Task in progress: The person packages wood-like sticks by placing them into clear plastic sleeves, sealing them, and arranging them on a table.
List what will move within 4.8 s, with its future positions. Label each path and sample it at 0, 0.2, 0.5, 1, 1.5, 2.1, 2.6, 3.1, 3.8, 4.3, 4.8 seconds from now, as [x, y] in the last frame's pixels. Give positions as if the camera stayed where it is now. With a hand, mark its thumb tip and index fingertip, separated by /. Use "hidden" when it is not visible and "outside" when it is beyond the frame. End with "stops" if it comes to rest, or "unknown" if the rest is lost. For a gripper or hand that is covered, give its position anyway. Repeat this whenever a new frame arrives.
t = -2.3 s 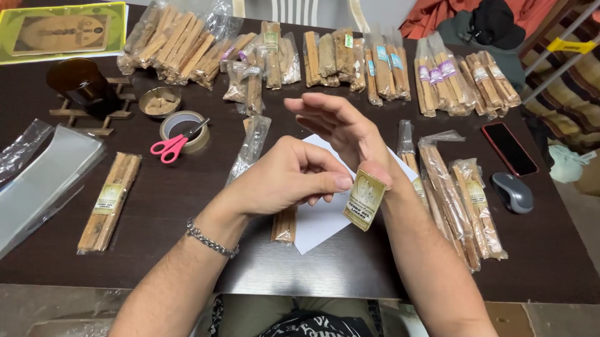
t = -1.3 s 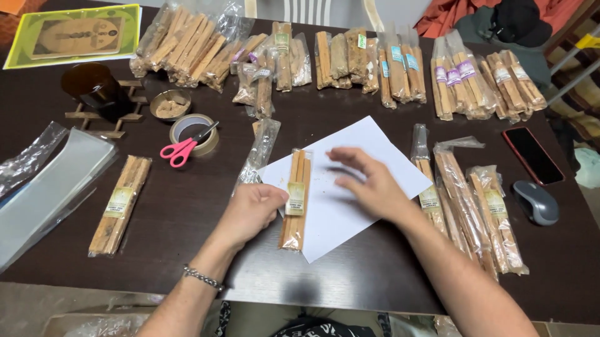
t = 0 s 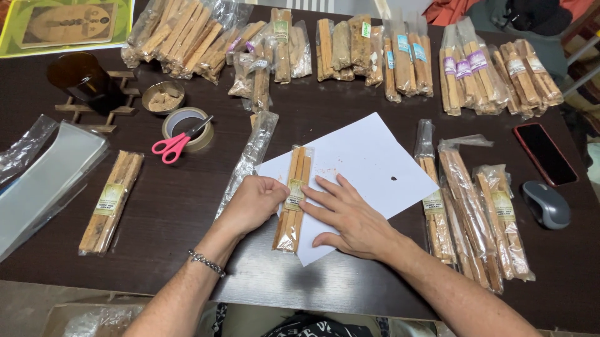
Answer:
left hand: [282, 193]/[290, 198] [282, 194]/[290, 198] [284, 194]/[288, 198] [293, 202]/[298, 198] [288, 207]/[288, 206] [288, 217]/[286, 215] [294, 218]/[287, 213] [306, 253]/[287, 216] [317, 244]/[301, 196] [316, 244]/[300, 201] [334, 273]/[310, 229]
right hand: [310, 246]/[297, 203] [311, 248]/[297, 204] [311, 249]/[295, 206] [310, 248]/[295, 208] [309, 245]/[296, 208] [306, 243]/[296, 209] [307, 246]/[289, 212] [309, 246]/[290, 217] [309, 244]/[291, 217] [313, 246]/[291, 212] [312, 250]/[298, 181]

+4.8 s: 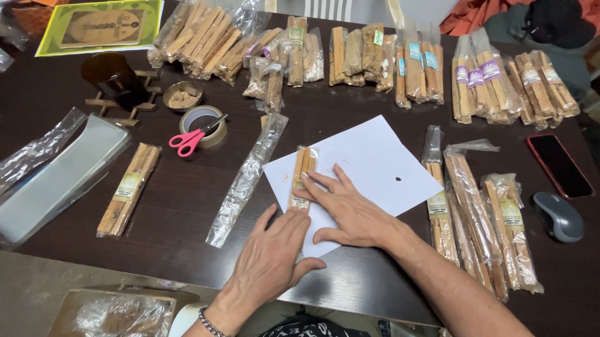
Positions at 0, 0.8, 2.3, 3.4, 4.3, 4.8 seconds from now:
yellow-green product label: [300, 194] [301, 195] hidden [94, 185] [110, 181] [110, 181]
clear packet of wood sticks: [300, 194] [300, 195] [328, 180] [90, 191] [110, 184] [110, 184]
empty clear plastic sleeve: [247, 178] [247, 178] [247, 178] [247, 178] [247, 178] [232, 175]
left hand: [330, 264]/[310, 221] [315, 230]/[301, 198] [348, 201]/[335, 188] [91, 186]/[82, 175] [155, 207]/[131, 184] [223, 222]/[213, 191]
right hand: [310, 241]/[300, 175] [330, 215]/[345, 140] [329, 202]/[331, 167] [340, 196]/[341, 163] [344, 192]/[351, 158] [351, 184]/[353, 157]

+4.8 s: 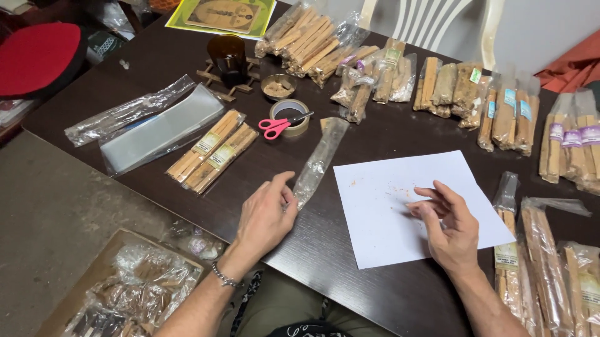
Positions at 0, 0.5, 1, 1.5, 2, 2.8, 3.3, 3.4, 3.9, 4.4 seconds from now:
empty clear plastic sleeve: [316, 167] [335, 192] [332, 197] [335, 193] [318, 178] [323, 185] [335, 181] [331, 179] [258, 161] [54, 113]
left hand: [294, 207]/[293, 176] [307, 235]/[307, 203] [270, 186]/[284, 181] [319, 177]/[330, 172] [295, 163]/[306, 161] [288, 166]/[302, 164] [326, 170]/[327, 157] [355, 190]/[347, 173] [259, 148]/[259, 147] [65, 108]/[72, 108]
right hand: [425, 207]/[435, 182] [365, 230]/[377, 195] [390, 198]/[385, 185] [381, 229]/[371, 205] [386, 242]/[391, 203] [410, 214]/[407, 218] [398, 221]/[392, 213] [396, 221]/[391, 214] [412, 225]/[400, 207] [444, 208]/[437, 196]

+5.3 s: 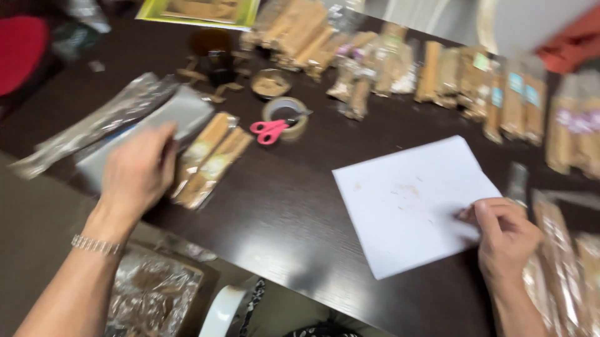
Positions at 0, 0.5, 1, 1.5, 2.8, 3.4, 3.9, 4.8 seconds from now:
white sheet of paper: [419, 204] [419, 204] [419, 202] [389, 219] [401, 242] [407, 220] [429, 228] [429, 228]
left hand: [171, 144]/[174, 130] [337, 185]/[325, 157] [342, 189]/[335, 177] [315, 212]/[318, 211] [350, 296]/[352, 262] [358, 271]/[361, 239] [256, 230]/[230, 187] [327, 250]/[302, 173]
right hand: [481, 199]/[473, 220] [448, 336]/[439, 323] [506, 313]/[497, 283] [444, 322]/[435, 289] [420, 299]/[446, 253] [451, 270]/[474, 226] [493, 292]/[524, 263] [517, 304]/[552, 286]

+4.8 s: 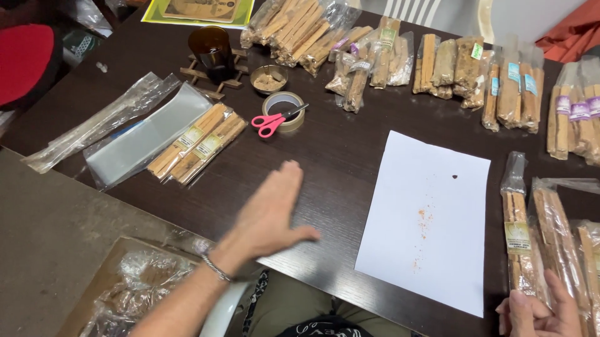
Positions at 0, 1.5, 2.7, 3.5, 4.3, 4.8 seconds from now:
left hand: [326, 240]/[301, 165] [372, 200]/[376, 146] [383, 158]/[345, 172] [402, 107]/[368, 145] [353, 217]/[311, 234] [318, 242]/[283, 180]
right hand: [516, 291]/[551, 272] [523, 297]/[554, 276] outside/[444, 291] outside/[441, 327] outside/[365, 328] [324, 325]/[309, 305]

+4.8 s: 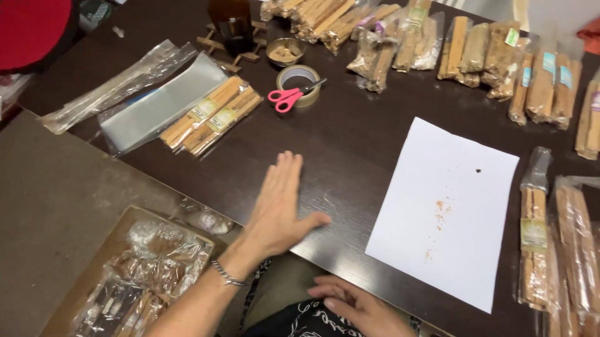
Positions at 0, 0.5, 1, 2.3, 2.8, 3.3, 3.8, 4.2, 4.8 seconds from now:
white sheet of paper: [446, 211] [446, 211] [446, 211] [446, 211] [446, 211] [416, 204] [391, 197] stops
left hand: [331, 220]/[298, 157] [335, 173]/[357, 167] [364, 229]/[325, 244] [333, 285]/[349, 286] [439, 262]/[454, 236] [362, 289]/[373, 230] [440, 288]/[453, 250] [410, 217]/[409, 183] [403, 117]/[430, 111]
right hand: [328, 303]/[314, 283] [334, 264]/[305, 256] [324, 264]/[289, 262] [445, 231]/[498, 150] [496, 236]/[500, 229] outside/[522, 307] [441, 210]/[405, 192] outside/[495, 210] [555, 334]/[520, 291]

